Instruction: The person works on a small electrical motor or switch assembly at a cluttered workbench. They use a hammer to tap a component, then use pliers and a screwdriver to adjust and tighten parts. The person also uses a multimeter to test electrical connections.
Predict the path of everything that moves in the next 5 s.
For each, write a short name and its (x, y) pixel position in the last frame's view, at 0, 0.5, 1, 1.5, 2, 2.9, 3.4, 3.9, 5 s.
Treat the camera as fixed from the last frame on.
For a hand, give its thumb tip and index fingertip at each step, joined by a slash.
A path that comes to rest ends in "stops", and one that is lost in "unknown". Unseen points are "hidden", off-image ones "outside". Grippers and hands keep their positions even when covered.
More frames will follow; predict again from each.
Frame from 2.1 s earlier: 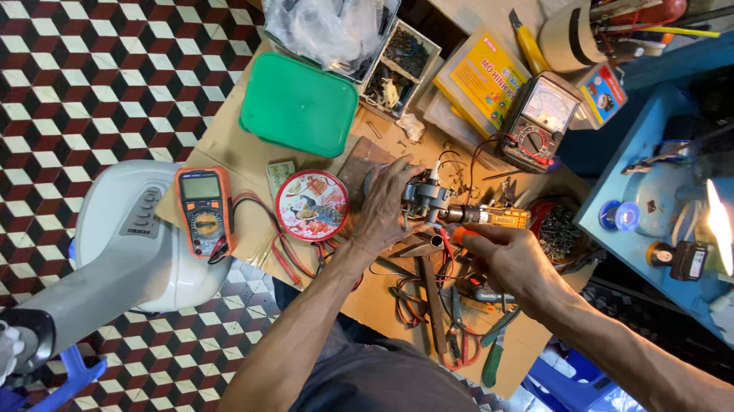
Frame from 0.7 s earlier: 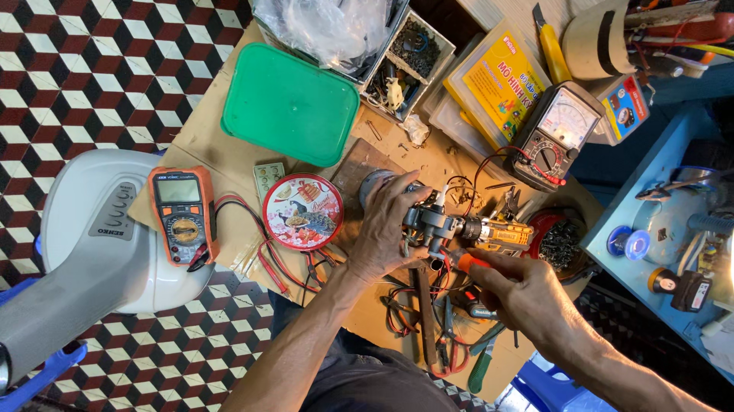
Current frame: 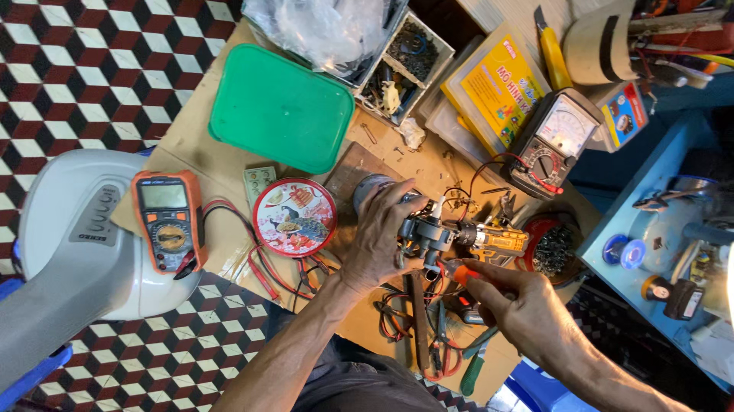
small electric fan motor: (425, 237) (423, 241) (425, 235) (424, 227) (426, 224) (426, 225) (412, 220) (407, 218) (432, 256)
orange-handled pliers: (461, 274) (459, 280) (456, 289) (456, 287) (443, 277) (455, 265) (462, 276) (467, 284) (460, 300)
left hand: (437, 261)/(424, 201) (433, 258)/(420, 200) (421, 268)/(422, 206) (407, 246)/(422, 202) (411, 241)/(423, 200) (414, 248)/(427, 192) (404, 250)/(415, 191) (436, 253)/(386, 187) (416, 292)/(451, 220)
right hand: (469, 282)/(469, 273) (467, 288)/(460, 261) (470, 311)/(448, 271) (468, 306)/(458, 281) (479, 296)/(454, 268) (452, 273)/(462, 278) (460, 303)/(471, 312) (461, 292)/(467, 282) (410, 270)/(422, 256)

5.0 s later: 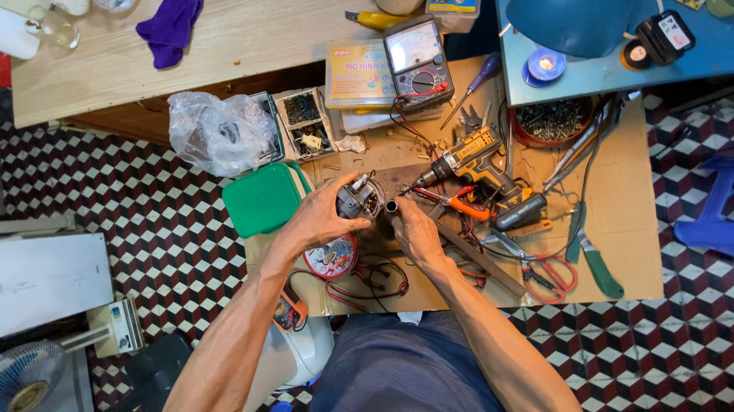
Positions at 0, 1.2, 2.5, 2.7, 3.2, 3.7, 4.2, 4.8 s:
small electric fan motor: (358, 199) (364, 193) (371, 200) (366, 204) (367, 212) (376, 206) (372, 214) (367, 214)
small beige remote control: (290, 248) (290, 248) (290, 248) (290, 248) (290, 248) (290, 248) (290, 248) (308, 245)
left hand: (366, 226)/(353, 172) (375, 210)/(365, 170) (365, 222)/(361, 170) (370, 226)/(360, 174) (325, 184)/(361, 191) (337, 184)/(373, 186) (305, 199)/(338, 200) (313, 252)/(307, 254)
right hand: (396, 221)/(392, 206) (398, 218)/(394, 203) (359, 200)/(375, 190) (356, 203)/(367, 197) (370, 205)/(374, 201) (377, 197)/(382, 192) (381, 199)/(385, 199) (379, 204)/(383, 200)

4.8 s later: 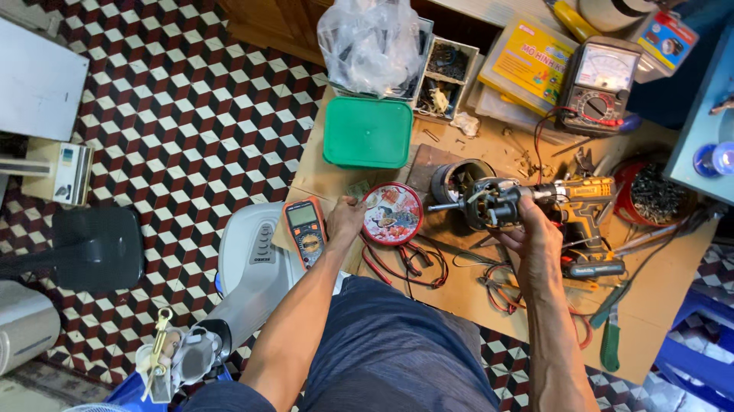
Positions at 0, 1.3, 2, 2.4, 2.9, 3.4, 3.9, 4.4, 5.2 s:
small electric fan motor: (494, 205) (498, 207) (502, 190) (511, 195) (521, 201) (529, 198) (519, 195) (508, 202) (519, 207)
round red tin with picture lid: (391, 214) (418, 236) (418, 236) (418, 236) (418, 236) (418, 236) (418, 236) (418, 236) (435, 241)
small beige remote control: (358, 192) (369, 125) (355, 128) stops
left hand: (364, 202)/(352, 201) (385, 133)/(360, 89) (501, 210)/(500, 151) (496, 225)/(534, 162) (516, 232)/(540, 178) (527, 234)/(546, 176) (518, 228)/(531, 172) (506, 236)/(524, 180) (516, 244)/(535, 190)
right hand: (530, 204)/(512, 198) (530, 207)/(509, 202) (533, 196)/(511, 195) (533, 190)/(510, 189) (572, 271)/(549, 266) (557, 217)/(553, 213) (551, 245)/(543, 238) (562, 314)/(558, 305) (389, 249)/(388, 238)

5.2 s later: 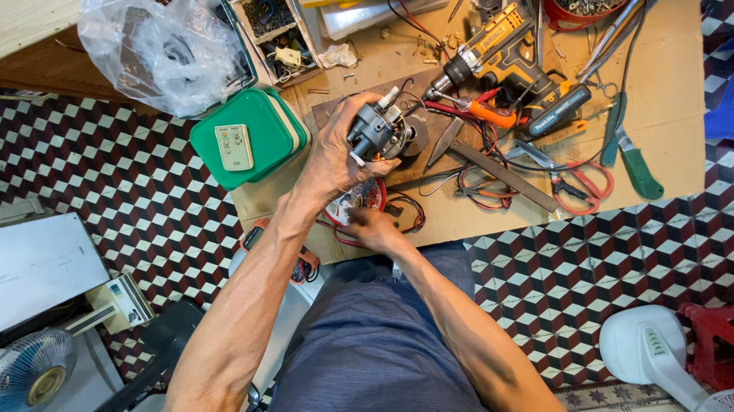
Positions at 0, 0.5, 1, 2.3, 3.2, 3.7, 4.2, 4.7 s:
round red tin with picture lid: (353, 204) (295, 185) stops
thin metal pin: hidden hidden hidden hidden hidden outside outside (536, 2)
left hand: (403, 170)/(381, 102) (399, 172)/(380, 102) (402, 170)/(380, 97) (404, 156)/(383, 88) (414, 159)/(388, 86) (404, 160)/(377, 93) stops
right hand: (346, 224)/(344, 212) (349, 211)/(355, 202) (503, 182)/(509, 166) (473, 143)/(468, 130) (453, 123)/(455, 106) (563, 0)/outside outside (556, 8)/(551, 0)

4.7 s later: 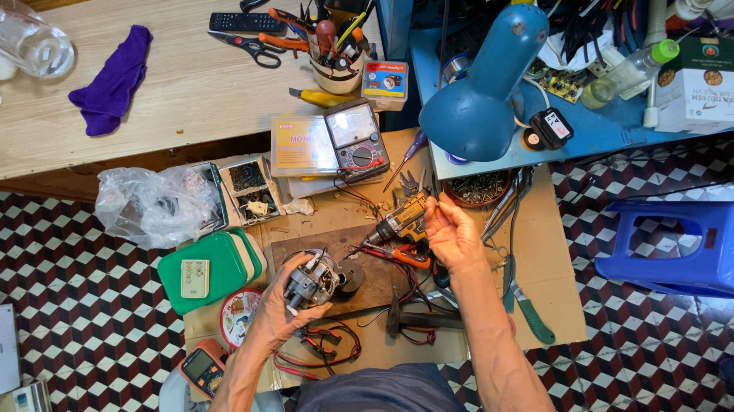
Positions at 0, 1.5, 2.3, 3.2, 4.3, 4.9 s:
thin metal pin: (431, 197) (430, 192) hidden (333, 274) (328, 266) hidden
left hand: (328, 310)/(310, 258) (328, 313)/(309, 260) (334, 303)/(313, 255) (334, 298)/(306, 252) (330, 296)/(309, 250) (331, 281)/(328, 256)
right hand: (443, 203)/(442, 196) (435, 197)/(437, 188) (423, 222)/(422, 208) (344, 279)/(344, 267) (337, 278)/(333, 267) (340, 276)/(333, 261)

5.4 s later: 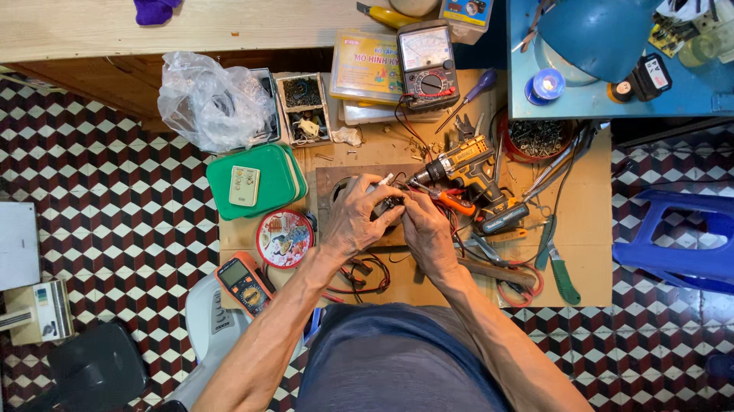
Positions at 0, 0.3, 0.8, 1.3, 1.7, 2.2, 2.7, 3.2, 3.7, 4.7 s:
small electric fan motor: (385, 204) (387, 206) (387, 205) (382, 200) (384, 197) (380, 195) (379, 194) (380, 193) (371, 181) (374, 195)
left hand: (401, 212)/(399, 194) (402, 213)/(398, 197) (399, 211)/(397, 199) (388, 214)/(393, 198) (387, 212)/(394, 195) (392, 200)/(390, 187) (392, 197)/(388, 183) (391, 196)/(388, 183) (383, 181)/(378, 167) (385, 195)/(381, 181)
right hand: (404, 210)/(398, 194) (405, 212)/(398, 194) (394, 217)/(400, 197) (395, 219)/(392, 205) (388, 217)/(392, 197) (389, 211)/(389, 192) stops

